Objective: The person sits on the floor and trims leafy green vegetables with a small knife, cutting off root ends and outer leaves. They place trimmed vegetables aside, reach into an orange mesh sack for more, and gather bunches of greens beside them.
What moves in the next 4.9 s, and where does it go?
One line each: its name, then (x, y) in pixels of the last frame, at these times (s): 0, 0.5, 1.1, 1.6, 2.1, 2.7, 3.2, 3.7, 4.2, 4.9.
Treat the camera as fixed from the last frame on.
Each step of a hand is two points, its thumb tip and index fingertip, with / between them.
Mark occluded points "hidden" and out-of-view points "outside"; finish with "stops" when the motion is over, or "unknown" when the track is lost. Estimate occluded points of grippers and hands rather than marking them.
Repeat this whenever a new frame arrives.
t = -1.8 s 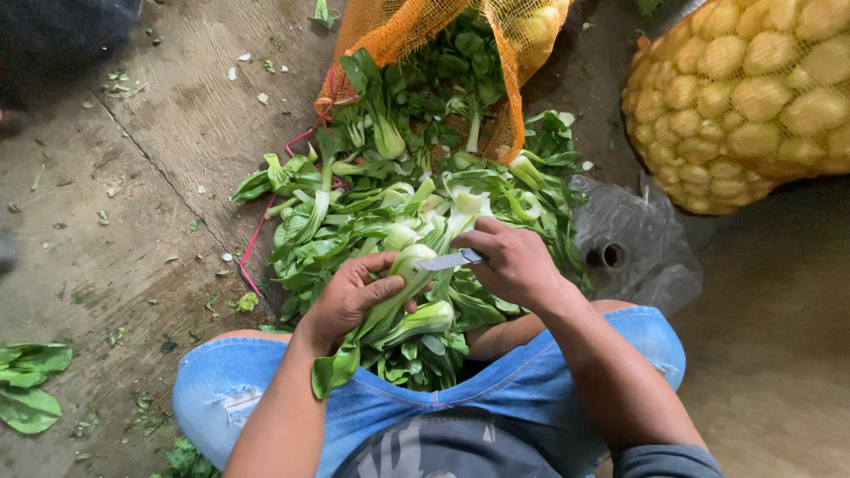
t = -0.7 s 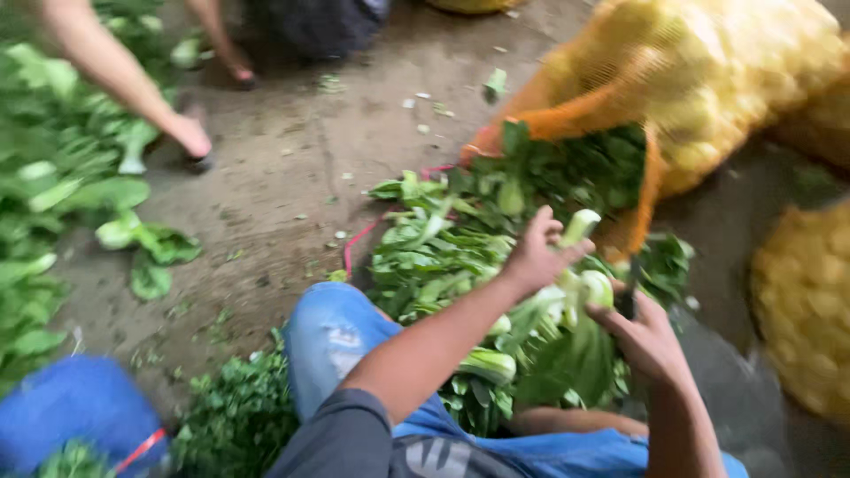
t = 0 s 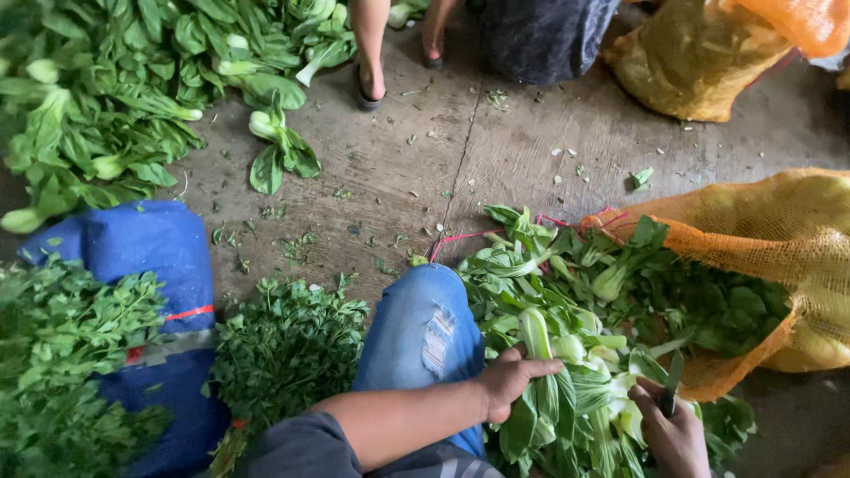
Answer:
small knife: (671, 382) (644, 403) (666, 424) (688, 447) (657, 423) (608, 421) (605, 419) (642, 429) (654, 437) (620, 421)
bok choy head: (537, 365) (339, 256) hidden hidden hidden hidden hidden hidden hidden hidden
bok choy head: hidden hidden hidden (567, 383) (555, 388) (609, 396) (608, 409) (614, 405) (587, 404) (599, 406)
left hand: (558, 364)/(562, 353) (348, 235)/(343, 236) outside (535, 345)/(545, 317) (547, 404)/(560, 377) (582, 396)/(606, 380) (583, 415)/(604, 395) (594, 387)/(617, 373) (585, 396)/(598, 390) (593, 398)/(608, 392)
right hand: (636, 391)/(635, 385) (612, 396)/(625, 393) (632, 319)/(642, 321) (666, 437)/(675, 431) (651, 430)/(662, 425) (618, 444)/(637, 420) (614, 442)/(627, 413) (613, 425)/(622, 401) (616, 433)/(627, 403) (621, 436)/(641, 398)

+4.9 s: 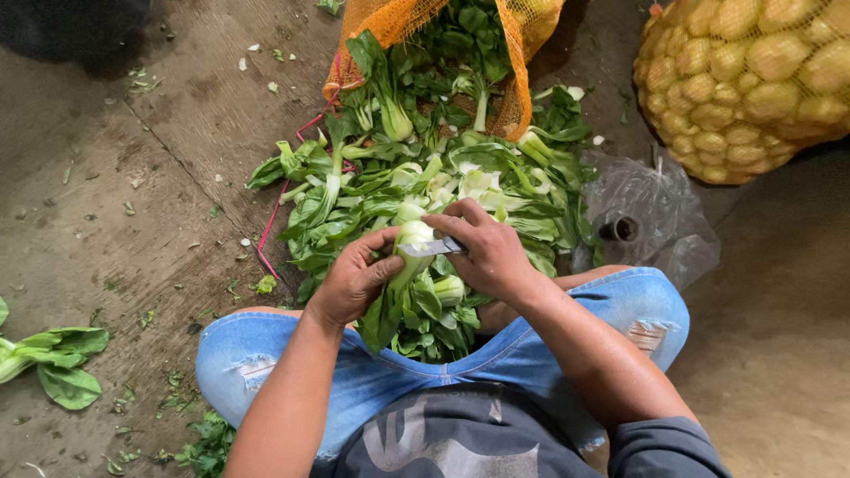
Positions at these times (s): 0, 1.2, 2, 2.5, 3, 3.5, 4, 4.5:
small knife: (436, 247) (482, 170) (487, 135) (468, 192) (452, 242) (439, 285) (453, 228) (457, 217)
bok choy head: (402, 266) (398, 262) (95, 295) outside hidden hidden hidden hidden
large bok choy head: (445, 289) (445, 289) hidden hidden hidden hidden (403, 256) (380, 238)
left hand: (401, 260)/(416, 232) (418, 254)/(425, 220) (29, 297)/(40, 276) outside outside (261, 237)/(256, 221) (343, 259)/(324, 222) (403, 262)/(362, 208)
right hand: (451, 253)/(426, 217) (458, 194)/(440, 203) (467, 167)/(468, 156) (441, 189)/(459, 186) (445, 261)/(444, 243) (467, 299)/(448, 268) (437, 264)/(425, 218) (421, 251)/(416, 206)

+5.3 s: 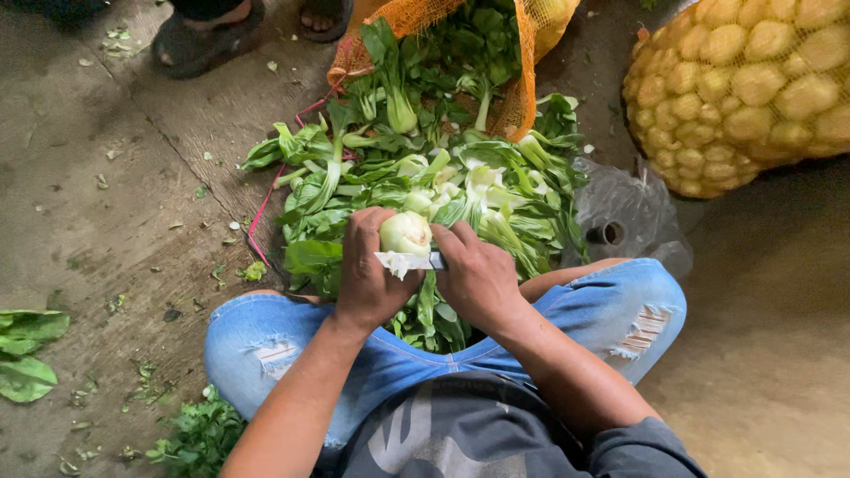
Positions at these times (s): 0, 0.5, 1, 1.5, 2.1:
small knife: (420, 262) (427, 255) (439, 265) (447, 249) (462, 219)
large bok choy head: (404, 238) (406, 243) (407, 247) (400, 244) (379, 225)
left hand: (424, 255)/(393, 212) (420, 262)/(391, 218) (425, 265)/(398, 214) (417, 274)/(400, 209) (401, 240)/(370, 194)
right hand: (442, 265)/(431, 227) (451, 253)/(441, 228) (444, 274)/(428, 226) (435, 270)/(425, 215) (465, 233)/(453, 189)

